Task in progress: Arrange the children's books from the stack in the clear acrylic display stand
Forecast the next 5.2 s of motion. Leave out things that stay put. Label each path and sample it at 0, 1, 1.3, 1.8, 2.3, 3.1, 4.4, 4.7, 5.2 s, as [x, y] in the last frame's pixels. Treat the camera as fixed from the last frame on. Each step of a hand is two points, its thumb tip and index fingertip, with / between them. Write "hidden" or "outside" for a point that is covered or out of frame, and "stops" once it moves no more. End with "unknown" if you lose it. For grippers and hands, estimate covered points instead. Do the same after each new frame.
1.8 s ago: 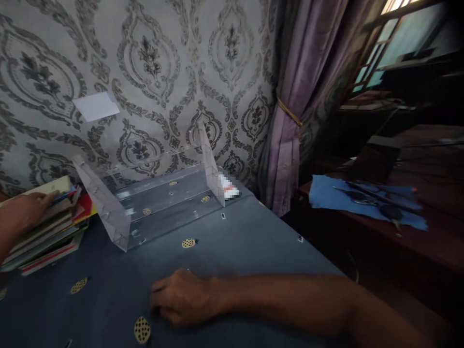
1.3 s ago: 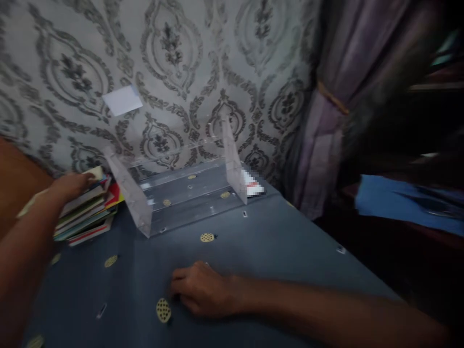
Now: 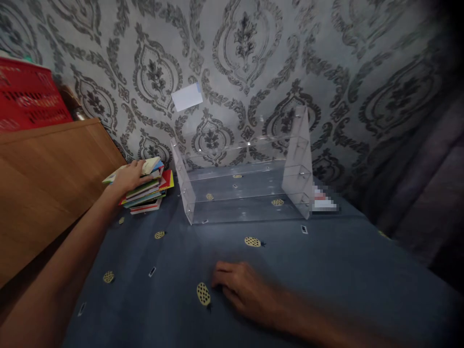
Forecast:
cream and green children's book: [133, 170] [134, 171] [134, 174] [134, 179] [135, 184] [146, 203] [165, 243] [166, 247] [181, 267]
left hand: [152, 175]/[144, 164] [145, 179]/[143, 175] [140, 185]/[143, 178] [137, 195]/[140, 184] [144, 208]/[144, 187] [147, 227]/[155, 207] [158, 224]/[157, 218] [157, 225]/[155, 222] [169, 245]/[155, 249]
right hand: [225, 287]/[213, 296] [224, 285]/[213, 295] [225, 285]/[213, 294] [224, 284]/[211, 293] [223, 284]/[210, 292] [223, 284]/[211, 293] [223, 284]/[211, 293] [220, 286]/[209, 294] [221, 306]/[214, 305]

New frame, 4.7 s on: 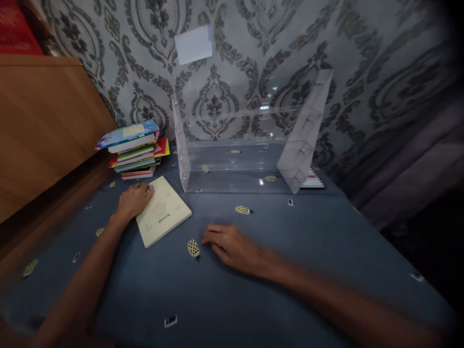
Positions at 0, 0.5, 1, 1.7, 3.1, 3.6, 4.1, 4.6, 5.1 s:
cream and green children's book: [161, 211] [175, 227] [209, 237] [210, 256] [205, 241] [209, 243] [208, 243] [208, 239] [208, 239]
left hand: [153, 190]/[150, 187] [164, 207]/[151, 210] [195, 214]/[183, 213] [224, 203]/[220, 207] [194, 206]/[200, 203] [194, 207]/[203, 203] stops
right hand: [212, 242]/[201, 247] [212, 256]/[205, 255] [218, 254]/[214, 247] [217, 265]/[218, 252] [204, 290]/[207, 251] [196, 228]/[196, 215] [224, 214]/[222, 201] stops

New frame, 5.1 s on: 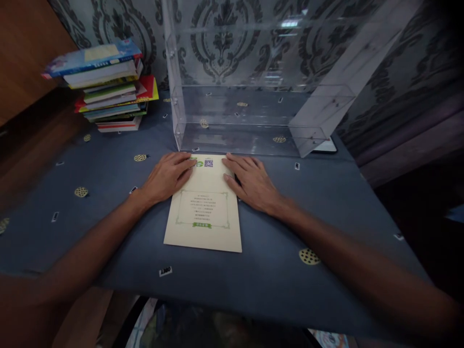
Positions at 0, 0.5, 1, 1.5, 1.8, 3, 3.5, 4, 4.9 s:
cream and green children's book: [204, 200] [205, 198] [209, 197] [204, 201] [205, 202] [173, 201] stops
left hand: [192, 170]/[197, 164] [223, 205]/[232, 201] [232, 250]/[244, 258] [185, 165]/[194, 162] [182, 166]/[194, 164] [205, 170]/[201, 169] [216, 189]/[208, 184] [217, 189]/[208, 185] [217, 186]/[207, 188]
right hand: [225, 175]/[221, 162] [227, 174]/[221, 162] [227, 173]/[220, 161] [223, 176]/[214, 168] [180, 208]/[170, 205] [235, 177]/[223, 170] [239, 177]/[226, 167] [241, 177]/[229, 166] [242, 181]/[227, 168]

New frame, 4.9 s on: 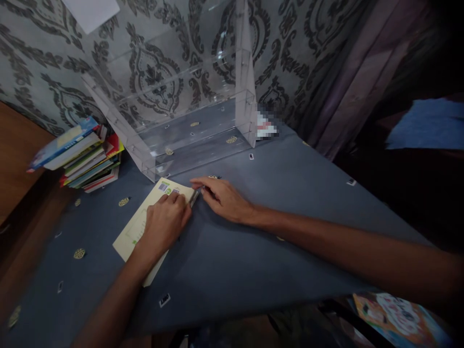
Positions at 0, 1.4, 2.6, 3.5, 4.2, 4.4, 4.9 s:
left hand: [187, 203]/[183, 207] [179, 210]/[168, 211] [167, 261]/[177, 243] [164, 253]/[174, 237] [145, 237]/[146, 222] [135, 237]/[137, 224] [128, 255]/[134, 231]
right hand: [203, 191]/[187, 185] [183, 191]/[174, 185] [179, 206]/[170, 204] [177, 257]/[165, 229] [179, 257]/[172, 229] stops

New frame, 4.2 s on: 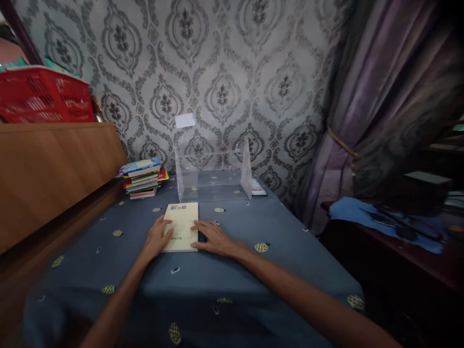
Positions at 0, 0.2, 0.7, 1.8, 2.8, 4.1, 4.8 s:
cream and green children's book: [181, 226] [178, 226] [183, 227] [190, 227] [198, 210] [205, 202] [216, 228]
left hand: [172, 229]/[172, 222] [169, 224]/[169, 220] [165, 230]/[167, 222] [172, 238]/[181, 225] [191, 207]/[194, 197] [200, 186]/[188, 196] [208, 203]/[210, 210]
right hand: [192, 247]/[190, 230] [192, 247]/[191, 230] [196, 245]/[193, 229] [198, 243]/[196, 229] [214, 220]/[206, 210] [220, 206]/[218, 206] [231, 195]/[234, 203]

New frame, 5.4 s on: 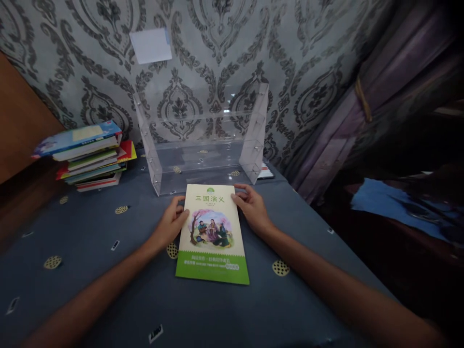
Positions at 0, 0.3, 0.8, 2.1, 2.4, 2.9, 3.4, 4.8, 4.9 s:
cream and green children's book: [212, 231] [211, 229] [211, 231] [186, 241] stops
left hand: [191, 210]/[190, 201] [183, 207]/[187, 201] [184, 209]/[189, 199] [178, 208]/[188, 200] [183, 207]/[190, 201] [185, 207]/[190, 203] [222, 231]/[213, 216] [223, 229]/[212, 225] [221, 226]/[207, 225]
right hand: [230, 194]/[233, 187] [223, 193]/[224, 185] [210, 204]/[198, 198] [223, 202]/[215, 198] [223, 204]/[215, 200] [226, 205]/[216, 200] [227, 200]/[217, 194] [228, 205]/[218, 200] [228, 204]/[219, 201]

